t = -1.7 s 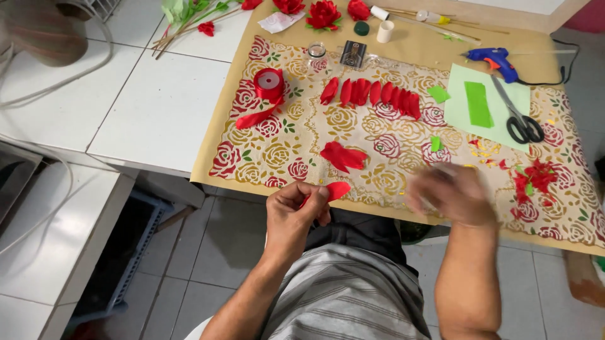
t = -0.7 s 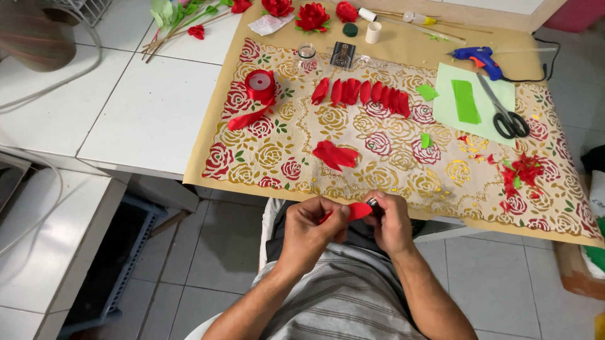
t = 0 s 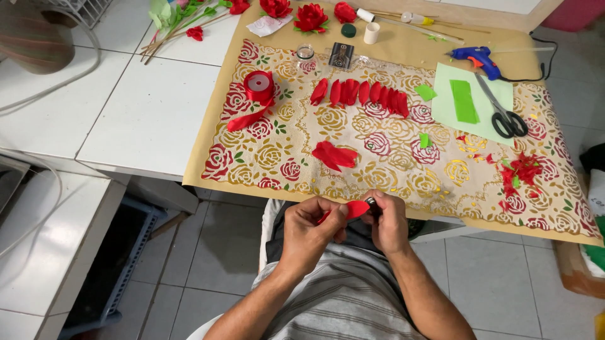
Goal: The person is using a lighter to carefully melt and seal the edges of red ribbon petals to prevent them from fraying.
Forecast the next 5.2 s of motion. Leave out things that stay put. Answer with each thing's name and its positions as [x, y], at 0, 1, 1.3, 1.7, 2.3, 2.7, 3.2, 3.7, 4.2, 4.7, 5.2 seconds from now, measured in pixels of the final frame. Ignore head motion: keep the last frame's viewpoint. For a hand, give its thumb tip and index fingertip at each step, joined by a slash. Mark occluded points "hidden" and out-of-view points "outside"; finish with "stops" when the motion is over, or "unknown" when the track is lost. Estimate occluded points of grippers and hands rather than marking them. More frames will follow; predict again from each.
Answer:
lighter with black top: [374, 208] [443, 159] [451, 162] stops
red ribbon petal: [353, 211] [353, 206] [364, 214] [366, 221] [356, 220] [345, 221] [345, 221] [358, 214] [371, 208] [385, 189] [374, 125]
left hand: [348, 208]/[347, 217] [346, 206]/[346, 209] [359, 213]/[359, 208] [367, 221]/[369, 219] [375, 223]/[369, 212] [366, 217]/[367, 215] [365, 217]/[367, 215] [361, 224]/[367, 220] [370, 207]/[370, 201] [385, 187]/[384, 187] [371, 120]/[371, 121]
right hand: [377, 192]/[361, 209] [436, 159]/[445, 156] [376, 213]/[378, 202] [369, 225]/[373, 219] [369, 223]/[386, 207] [371, 219]/[387, 207] [371, 217]/[380, 212] [370, 213]/[378, 218] [391, 189]/[395, 182] [408, 179]/[409, 158] [417, 171]/[412, 163]

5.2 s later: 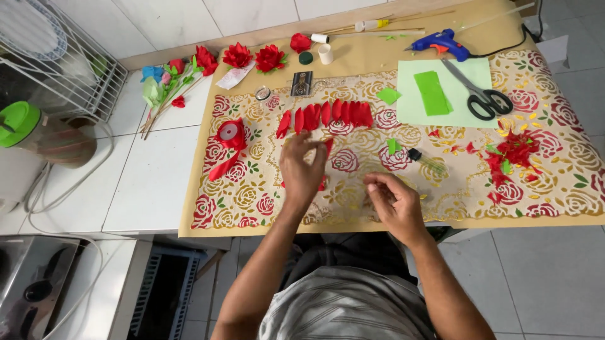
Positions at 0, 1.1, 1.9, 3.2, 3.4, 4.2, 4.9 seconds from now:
lighter with black top: [426, 161] [426, 161] [426, 161] [366, 186] [351, 211] [342, 226] [346, 219]
red ribbon petal: [327, 147] [310, 130] stops
red ribbon petal: hidden [313, 166] [322, 194] [317, 213] [323, 226] [318, 212] [324, 226]
left hand: [321, 145]/[322, 146] [288, 183]/[279, 165] [319, 203]/[314, 179] [307, 210]/[311, 215] [313, 221]/[317, 224] [308, 210]/[312, 213] [315, 221]/[317, 227]
right hand: [370, 186]/[364, 179] [321, 179]/[323, 179] [321, 199]/[326, 172] [360, 191]/[352, 190] [357, 198]/[340, 224] [338, 210]/[328, 228] [347, 207]/[338, 229]

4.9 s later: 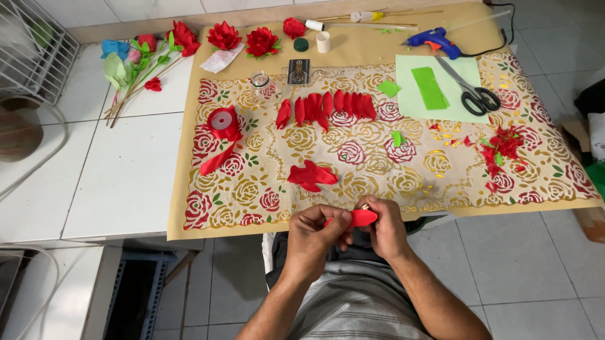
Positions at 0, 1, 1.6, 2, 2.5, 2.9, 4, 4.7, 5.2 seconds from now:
lighter with black top: [368, 211] [372, 210] [370, 213] [365, 210] [363, 217] [362, 218] [416, 162] stops
red ribbon petal: [358, 218] [351, 215] [347, 211] [352, 217] [348, 208] [346, 208] [349, 218] [353, 218] [352, 222]
left hand: [349, 214]/[349, 220] [342, 211]/[341, 216] [337, 209]/[336, 214] [342, 213]/[343, 219] [339, 207]/[339, 210] [338, 206]/[338, 210] [348, 217]/[352, 214] [346, 218]/[350, 218] [356, 221]/[358, 217]
right hand: [373, 199]/[364, 222] [375, 195]/[361, 213] [374, 199]/[361, 209] [370, 196]/[361, 218] [366, 203]/[354, 222] [364, 202]/[353, 225] [359, 225]/[358, 217] [362, 221]/[376, 203] [362, 228]/[369, 205]

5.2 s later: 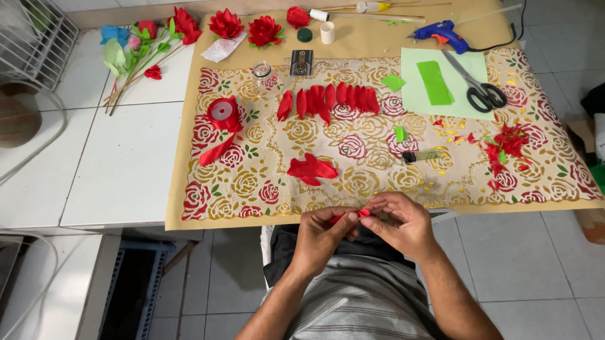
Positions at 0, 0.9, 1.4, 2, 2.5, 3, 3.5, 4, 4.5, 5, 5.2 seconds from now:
lighter with black top: [421, 156] [421, 156] [421, 156] [421, 156] [421, 156] [436, 153] [386, 208] [373, 216] [368, 222] [373, 217] [369, 222]
red ribbon petal: [354, 215] [350, 208] [348, 204] [355, 200] [361, 208] [358, 204] [361, 222] [356, 221] [353, 216] stops
left hand: [358, 215]/[359, 211] [362, 218]/[361, 213] [360, 219]/[339, 192] [347, 202]/[346, 192] [358, 203]/[355, 197] [358, 203]/[348, 189] [358, 220]/[346, 198] [351, 220]/[340, 195] [347, 215]/[336, 192] stops
right hand: [363, 222]/[371, 199] [370, 211]/[380, 204] [375, 208]/[387, 208] [359, 227]/[367, 230] [396, 182]/[399, 172] [443, 155]/[432, 152] [403, 193]/[372, 214] [374, 200]/[363, 219] [370, 207]/[358, 224] [374, 201]/[361, 218] [372, 206]/[357, 221]

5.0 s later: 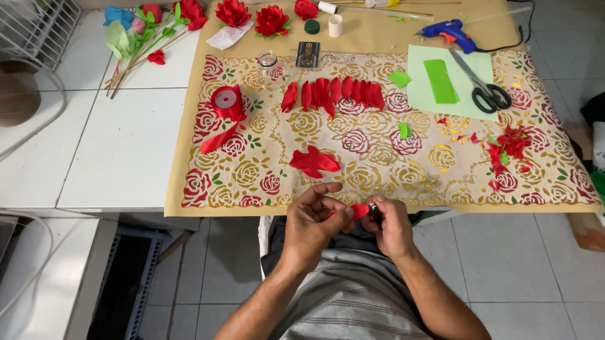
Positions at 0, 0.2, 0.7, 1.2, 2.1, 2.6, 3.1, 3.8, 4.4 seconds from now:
lighter with black top: [374, 212] [370, 216] [372, 210] [399, 189] [447, 151] stops
red ribbon petal: [357, 212] [355, 209] [360, 215] [353, 205] [366, 213] [345, 214] [344, 196] [342, 171] [295, 91]
left hand: [352, 210]/[341, 188] [349, 207]/[339, 186] [356, 214]/[346, 190] [350, 206]/[342, 193] [364, 217]/[359, 198] [364, 214]/[355, 193] [350, 206]/[349, 198] [334, 177]/[336, 165] [299, 93]/[296, 92]
right hand: [376, 196]/[362, 212] [373, 200]/[357, 216] [371, 196]/[358, 214] [414, 162]/[405, 178] [369, 216]/[376, 202] [369, 213]/[380, 203] [355, 200]/[370, 192] [358, 165]/[366, 153] [320, 162]/[329, 152]

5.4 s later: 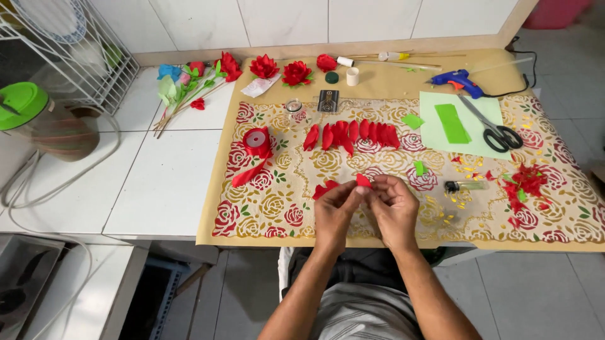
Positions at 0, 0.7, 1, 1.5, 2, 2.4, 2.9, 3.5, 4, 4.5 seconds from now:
lighter with black top: [463, 186] [463, 186] [460, 177] [425, 218] [392, 247] [399, 243] [395, 246] [394, 253] [395, 246] [402, 248]
red ribbon petal: [363, 182] [385, 204] [379, 200] [378, 219] [381, 230] [385, 237] [399, 253] [383, 241] [394, 254] [389, 251]
left hand: [364, 189]/[357, 181] [385, 209]/[380, 198] [380, 205]/[378, 197] [373, 221]/[376, 208] [374, 235]/[370, 230] [378, 242]/[368, 223] [392, 255]/[378, 227] [379, 243]/[362, 217] [389, 256]/[372, 223] [385, 252]/[365, 220]
right hand: [363, 189]/[376, 177] [410, 197]/[410, 190] [455, 183]/[457, 175] [424, 223]/[407, 220] [392, 230]/[387, 264] [401, 236]/[395, 249] [402, 236]/[388, 251] [399, 239]/[385, 254] [402, 236]/[388, 257] [410, 236]/[391, 252]

